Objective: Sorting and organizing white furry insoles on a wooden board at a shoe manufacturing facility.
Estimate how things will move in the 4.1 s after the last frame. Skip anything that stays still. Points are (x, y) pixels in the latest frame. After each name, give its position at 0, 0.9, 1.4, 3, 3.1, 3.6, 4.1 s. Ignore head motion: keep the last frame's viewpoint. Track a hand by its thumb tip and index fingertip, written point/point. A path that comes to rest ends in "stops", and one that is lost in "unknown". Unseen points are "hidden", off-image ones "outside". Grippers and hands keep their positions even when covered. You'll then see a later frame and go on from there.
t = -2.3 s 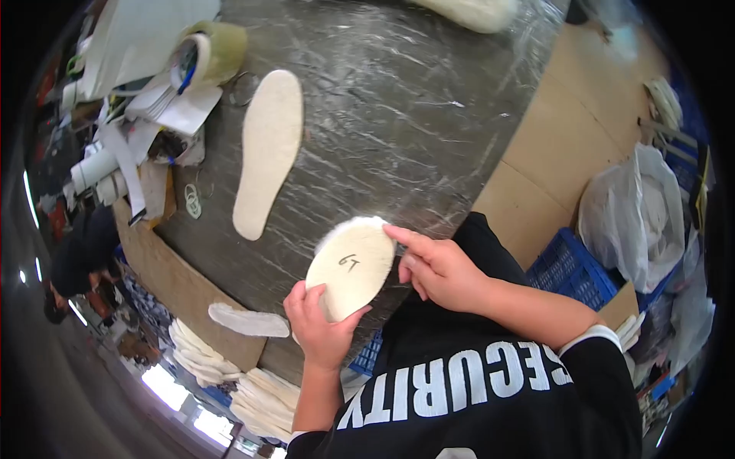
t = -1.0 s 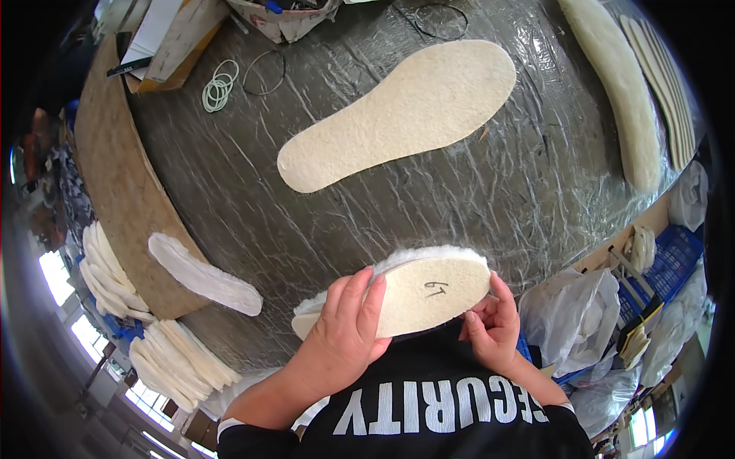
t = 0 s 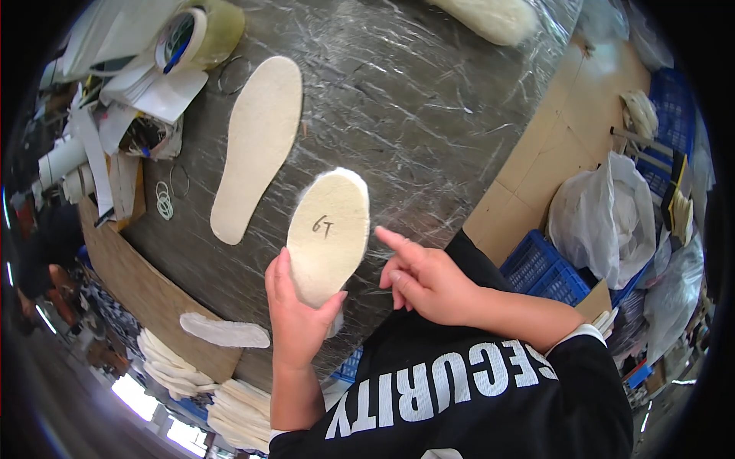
fur-lined insole marked 6T: (324, 247) (318, 240) (335, 225) (320, 255) (315, 258) (304, 257) (297, 258)
left hand: (337, 297)/(283, 249) (338, 289)/(279, 248) (343, 285)/(293, 237) (297, 282)/(304, 277) (288, 282)/(297, 277) (275, 282)/(283, 274) (269, 282)/(278, 273)
right hand: (397, 279)/(379, 232) (381, 274)/(358, 217) (366, 303)/(286, 257) (341, 283)/(274, 271) (342, 281)/(274, 271) (336, 278)/(271, 258) unknown

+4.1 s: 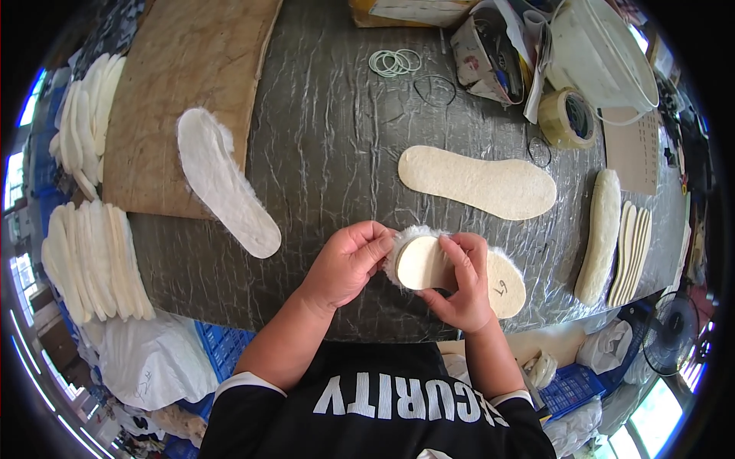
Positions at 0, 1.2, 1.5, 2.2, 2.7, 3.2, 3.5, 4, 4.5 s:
fur-lined insole marked 6T: (452, 266) (447, 281) (445, 282) (419, 274) (420, 284) (424, 286) (426, 291) (428, 299) (438, 306)
left hand: (387, 238)/(397, 242) (391, 274)/(384, 283) (389, 280)/(378, 289) (360, 290)/(362, 258) (399, 296)/(407, 270) (404, 299)/(403, 286) (409, 304)/(409, 292) (412, 311)/(412, 302) (380, 331)/(409, 232)

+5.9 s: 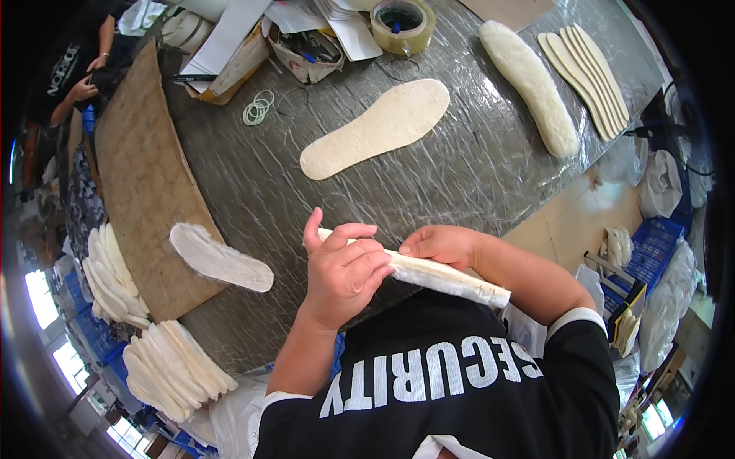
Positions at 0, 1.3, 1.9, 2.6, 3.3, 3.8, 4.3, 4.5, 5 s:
fur-lined insole marked 6T: (413, 270) (378, 239) (335, 223) (398, 188) (389, 324) (373, 290) (380, 281) (374, 280) (402, 254)
left hand: (388, 275)/(382, 262) (343, 269)/(323, 222) (244, 238)/(243, 224) (408, 333)/(408, 331) (371, 310)/(350, 264) (352, 298)/(335, 276) (348, 288)/(335, 272) (323, 283)/(312, 268) (373, 280)/(383, 249)
right hand: (400, 255)/(395, 269) (465, 231)/(428, 223) (427, 236)/(403, 200) (483, 142)/(408, 110) (454, 227)/(320, 270) (390, 292)/(401, 283) (380, 287)/(394, 274) (391, 284)/(402, 266) (428, 274)/(437, 262)

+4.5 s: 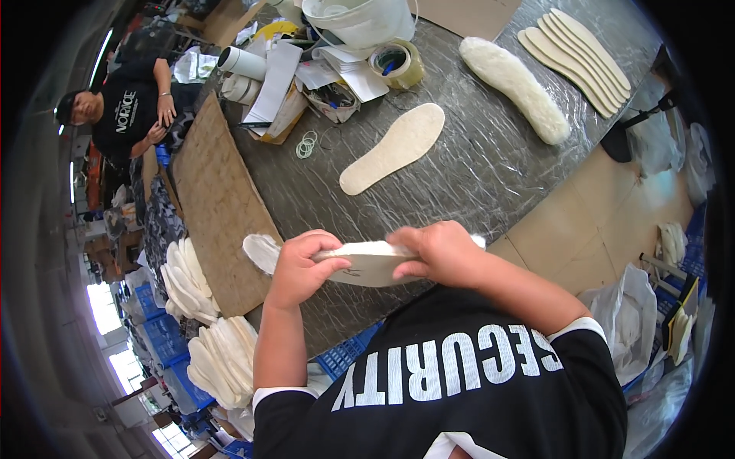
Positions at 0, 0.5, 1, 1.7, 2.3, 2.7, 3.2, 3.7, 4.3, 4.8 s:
fur-lined insole marked 6T: (385, 263) (413, 245) (425, 269) (434, 248) (426, 235) (413, 228) (406, 236) (400, 234) (404, 248) (423, 238)
left hand: (345, 264)/(336, 252) (389, 267)/(392, 240) (415, 263)/(410, 259) (413, 262)/(408, 243) (426, 211)/(431, 215) (406, 188)/(413, 180) (410, 208)/(399, 188) (393, 193)/(394, 192) (419, 237)/(408, 230) (410, 229)/(422, 226)
right hand: (399, 267)/(409, 252) (439, 263)/(447, 253) (456, 264)/(459, 248) (467, 224)/(467, 213) (448, 196)/(447, 191) (417, 222)/(419, 180) (416, 233)/(404, 186) (413, 222)/(404, 210) (425, 229)/(426, 224) (475, 172)/(454, 173)

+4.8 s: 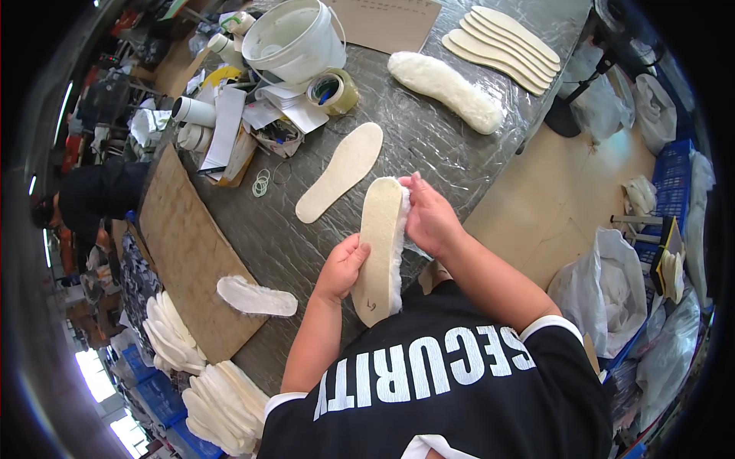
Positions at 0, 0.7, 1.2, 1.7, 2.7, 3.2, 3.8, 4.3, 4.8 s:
fur-lined insole marked 6T: (381, 249) (344, 263) (298, 279) (251, 304) (217, 324) (219, 323) (212, 313) (204, 278) (161, 280)
left hand: (367, 244)/(379, 239) (326, 240)/(347, 241) (266, 265)/(268, 254) (246, 331)/(230, 296) (214, 347)/(177, 318) (192, 319)/(185, 309) (177, 292)/(178, 284) (216, 319)/(224, 296) (183, 293)/(178, 289)
right hand: (417, 177)/(399, 183) (367, 239)/(351, 233) (299, 254)/(280, 258) (255, 303)/(247, 281) (250, 316)/(225, 281) (251, 327)/(237, 304) (220, 307)/(221, 309) (205, 270)/(202, 272) (278, 245)/(267, 227)

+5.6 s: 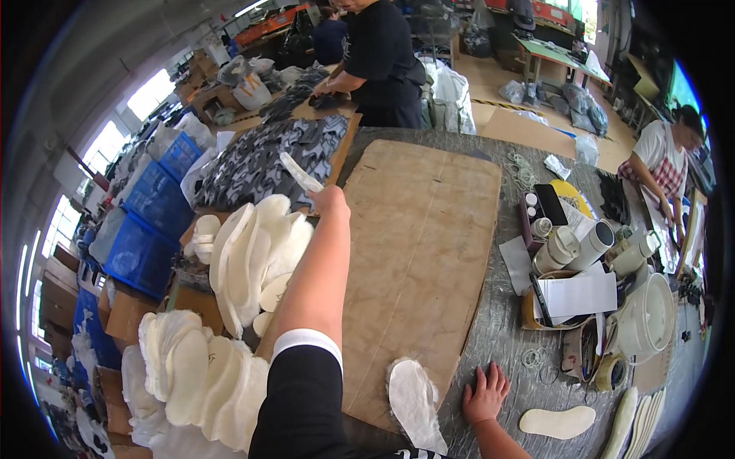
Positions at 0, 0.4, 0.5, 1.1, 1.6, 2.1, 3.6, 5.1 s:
fur-lined insole marked 6T: (303, 176) (297, 180) (304, 179) (297, 179) (283, 190) (202, 317) hidden hidden
plain cream felt insole: (557, 422) (557, 422) (557, 422) (557, 422) (557, 422) (557, 422) (559, 418) outside
white furry insole layer: (416, 407) (416, 407) (416, 407) (416, 407) (416, 407) (416, 407) (416, 407) outside
left hand: (316, 191)/(308, 196) (314, 187)/(310, 194) (321, 185)/(315, 195) (318, 196)/(298, 198) (309, 205)/(291, 207) (201, 387)/(207, 360) (504, 420)/(512, 399) outside

